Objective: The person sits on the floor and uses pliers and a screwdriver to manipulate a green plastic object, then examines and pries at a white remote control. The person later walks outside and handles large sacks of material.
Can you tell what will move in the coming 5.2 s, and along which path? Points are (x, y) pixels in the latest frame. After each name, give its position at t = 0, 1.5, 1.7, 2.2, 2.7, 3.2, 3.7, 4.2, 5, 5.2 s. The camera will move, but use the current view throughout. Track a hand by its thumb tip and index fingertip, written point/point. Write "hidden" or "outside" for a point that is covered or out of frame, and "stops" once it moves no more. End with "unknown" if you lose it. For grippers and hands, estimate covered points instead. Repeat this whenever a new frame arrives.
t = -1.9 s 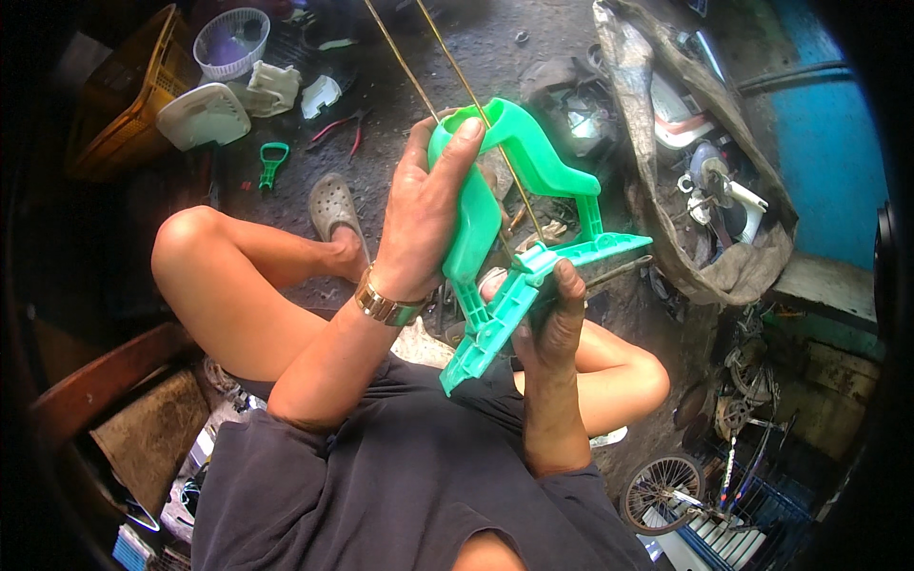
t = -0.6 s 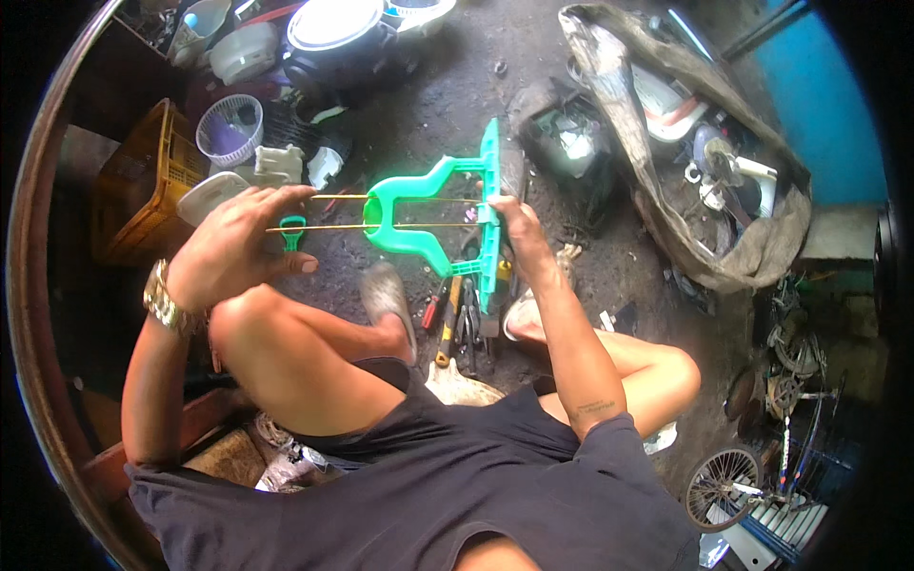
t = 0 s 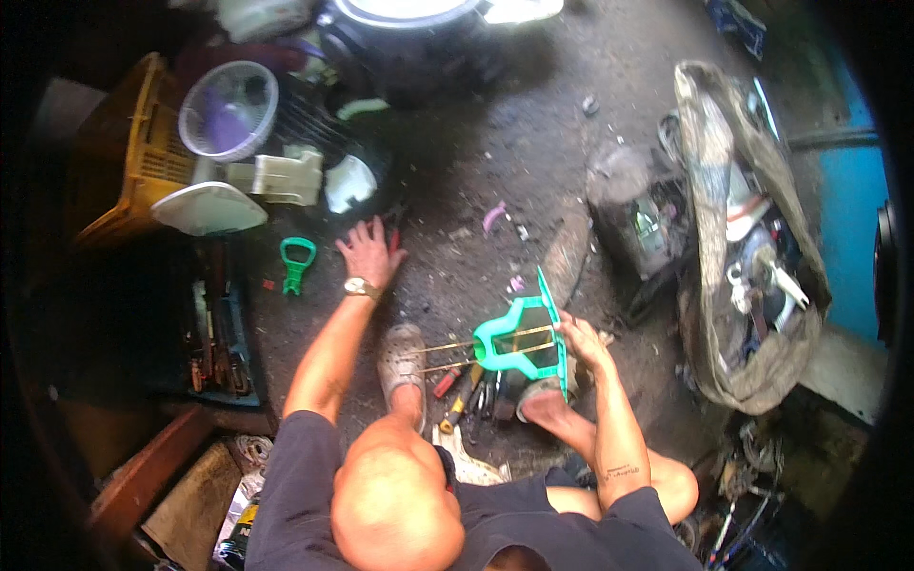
green plastic mop head frame: (521, 340) (455, 231) (455, 231) (476, 212) (472, 216) (476, 221) (463, 241) stops
pair of thin metal rods: (478, 350) (416, 247) (416, 247) (382, 234) (387, 227) (393, 223) (395, 271) (374, 350) (657, 295) (653, 278)
red-handled pliers: (393, 236) (446, 375) stops
rusty machete: (566, 264) (550, 297) (551, 295) (534, 297) (510, 290) (512, 293) (565, 302) (548, 286) stops
left hand: (399, 252)/(376, 217) (383, 275)/(379, 235) (398, 280)/(387, 229) (430, 239)/(439, 187) (437, 233)/(447, 179) (437, 213)/(448, 187) (403, 275)/(398, 222) (357, 370)/(347, 374) (468, 319)/(467, 302) (568, 251)/(561, 233)
right hand: (559, 327)/(553, 312) (501, 375)/(527, 369) (504, 372)/(536, 358) (532, 399)/(536, 390) (516, 376)/(517, 375) (517, 377)/(514, 381) (542, 367)/(548, 367) (461, 370)/(472, 344) (649, 273)/(641, 275) (651, 257)/(644, 251)

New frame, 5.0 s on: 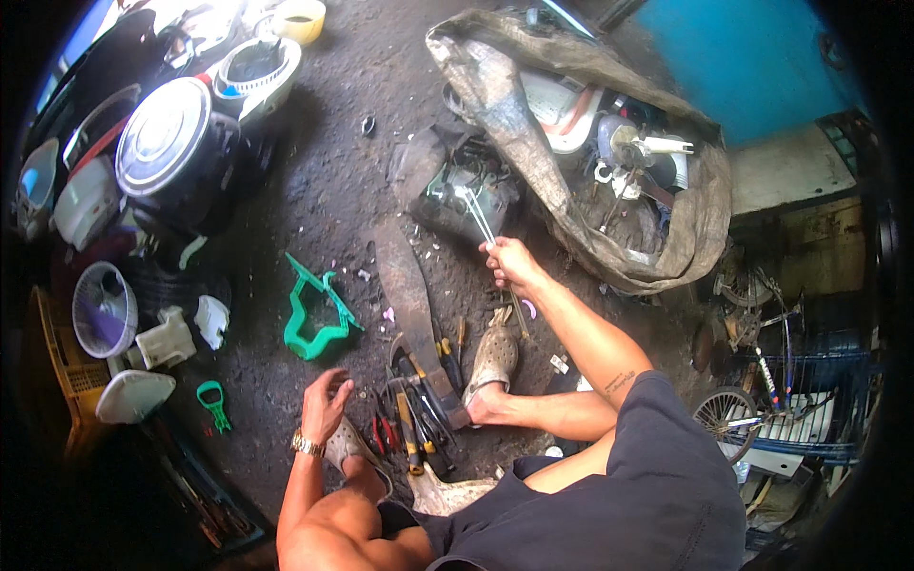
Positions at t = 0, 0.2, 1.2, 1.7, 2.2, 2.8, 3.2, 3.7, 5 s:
green plastic mop head frame: (317, 311) (317, 311) (317, 311) (317, 311) (317, 311) (127, 263) (105, 279) stops
left hand: (352, 382)/(345, 368) (384, 279)/(373, 267) (394, 167)/(386, 180) (384, 136)/(347, 131) (321, 360)/(298, 325) (149, 314)/(105, 307) (244, 407)/(218, 402) (118, 377)/(103, 358) (336, 306)/(349, 266)
right hand: (487, 240)/(481, 246) (486, 224)/(477, 222) (472, 216)/(470, 223) (535, 196)/(519, 197) (530, 309)/(533, 304) (432, 310)/(435, 305) (396, 382)/(388, 380) (410, 360)/(404, 348) (543, 141)/(538, 133)

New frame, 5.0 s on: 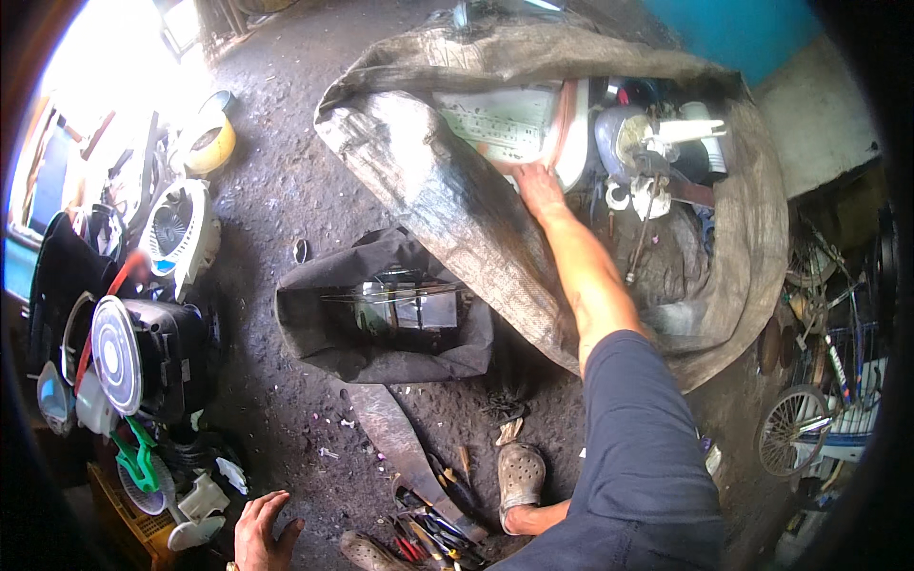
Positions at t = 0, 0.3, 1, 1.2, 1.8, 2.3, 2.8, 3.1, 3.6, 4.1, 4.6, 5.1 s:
white and pink baby bathtub: (521, 131) (598, 88) (677, 358) (642, 364) (619, 366) (612, 357) stops
white power strip casing: (488, 128) (539, 154) (723, 290) (667, 259) (608, 332) (746, 459) outside outside outside outside outside outside
left hand: (288, 526)/(284, 494) (327, 552)/(308, 519) (472, 486)/(455, 471) (485, 446)/(504, 428) (476, 463)/(475, 460) (406, 520)/(405, 511) outside outside outside outside outside outside
right hand: (522, 182)/(515, 171) (711, 99)/(695, 85) (660, 470)/(657, 452) (629, 486)/(628, 470) (619, 365)/(629, 310) (764, 461)/(719, 449) unknown

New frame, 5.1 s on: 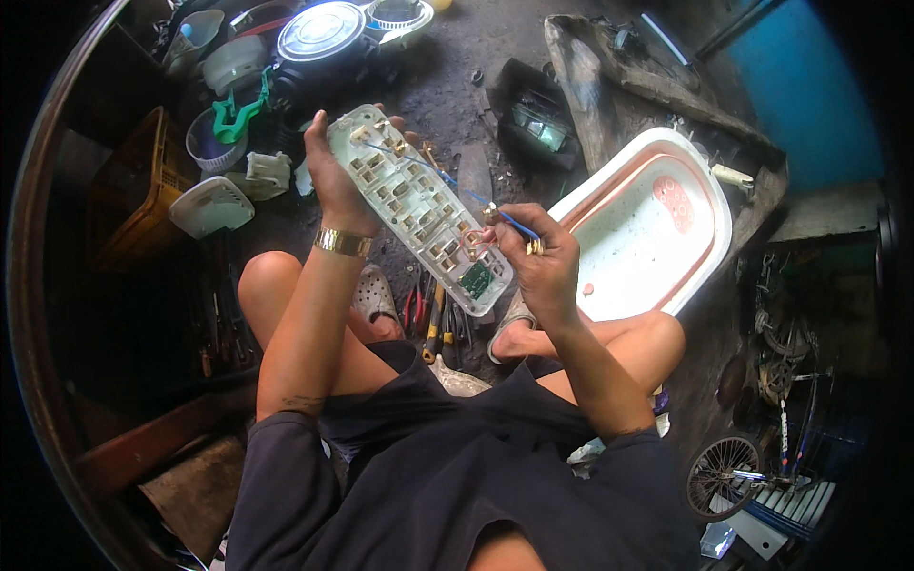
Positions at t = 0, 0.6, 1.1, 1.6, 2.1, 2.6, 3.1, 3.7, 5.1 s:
white power strip casing: (420, 210) (429, 225) (420, 235) (428, 232) (426, 229) (418, 213) (419, 215) (407, 215) (330, 176)
left hand: (320, 116)/(386, 108) (350, 118)/(416, 119) (353, 122)/(420, 128) (353, 115)/(428, 117) (351, 113)/(427, 114) (347, 119)/(411, 115) (350, 117)/(413, 118) (313, 114)/(392, 100) (277, 159)/(351, 141)
right hand: (492, 238)/(496, 221) (462, 263)/(451, 249) (607, 200)/(623, 192) (615, 169)/(626, 154) (472, 296)/(469, 269) (452, 271)/(456, 261) (464, 277)/(472, 263) (471, 301)/(453, 264) (422, 287)/(432, 293)

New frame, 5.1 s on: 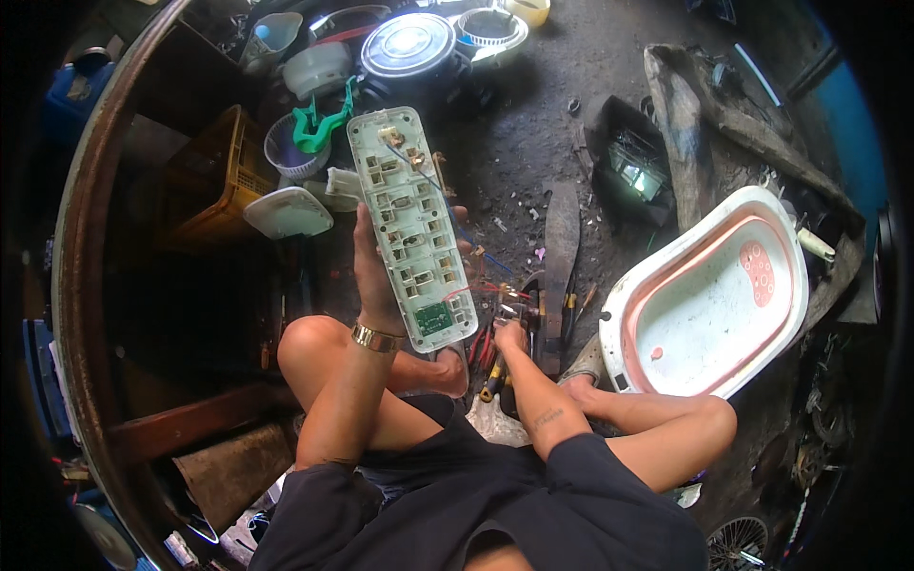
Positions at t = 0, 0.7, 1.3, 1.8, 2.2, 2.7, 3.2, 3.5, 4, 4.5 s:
white power strip casing: (413, 230) (495, 260) (543, 288) (513, 288) (537, 271) (497, 263) (496, 281) (509, 289) (510, 302) (530, 280)
red-handled screwdriver: (503, 317) (568, 322) (594, 314) (594, 346) (638, 328) (571, 352) (618, 362) (608, 349) (605, 344) (624, 339)
left hand: (354, 206)/(439, 192) (439, 216)/(527, 222) (521, 249)/(561, 274) (506, 247)/(533, 267) (511, 213)/(559, 225) (432, 214)/(526, 220) (432, 222)/(523, 226) (462, 246)/(539, 244) (478, 271)/(544, 257) (532, 297)/(548, 245)
right hand: (495, 321)/(504, 328) (580, 352)/(579, 309) (606, 337)/(600, 304) (582, 340)/(580, 345) (623, 327)/(631, 325) (559, 355)/(571, 343) (623, 410)/(633, 359) (615, 398)/(621, 347) (612, 397)/(616, 344) (629, 384)/(628, 341)

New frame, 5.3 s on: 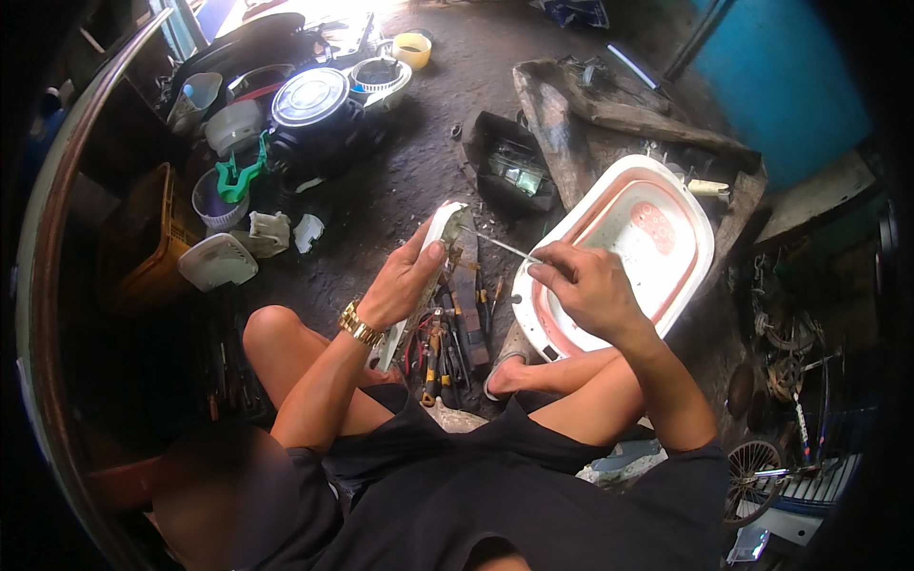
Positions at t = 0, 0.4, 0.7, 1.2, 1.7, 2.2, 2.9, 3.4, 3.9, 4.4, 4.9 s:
white power strip casing: (423, 278) (423, 279) (420, 276) (427, 276) (425, 289) (431, 289) (434, 288) (435, 288) (423, 280) (393, 270) (421, 271)
red-handled screwdriver: (531, 258) (538, 246) (516, 251) (526, 245) (534, 242) (538, 251) (554, 250) (510, 237) (583, 157) (515, 294) (515, 284)
left hand: (438, 242)/(443, 212) (439, 235)/(444, 208) (438, 237)/(437, 203) (451, 246)/(449, 207) (443, 242)/(446, 219) (446, 242)/(449, 222) (452, 249)/(450, 218) (441, 242)/(451, 224) (390, 212)/(441, 225) (346, 204)/(411, 206) (383, 215)/(437, 224)
right hand: (537, 272)/(541, 257) (530, 254)/(552, 241) (516, 260)/(521, 247) (527, 251)/(524, 238) (517, 243)/(524, 235) (517, 246)/(516, 233) (500, 238)/(505, 224) (468, 223)/(473, 220) (553, 158)/(554, 141) (505, 335)/(518, 288) (533, 313)/(533, 273)

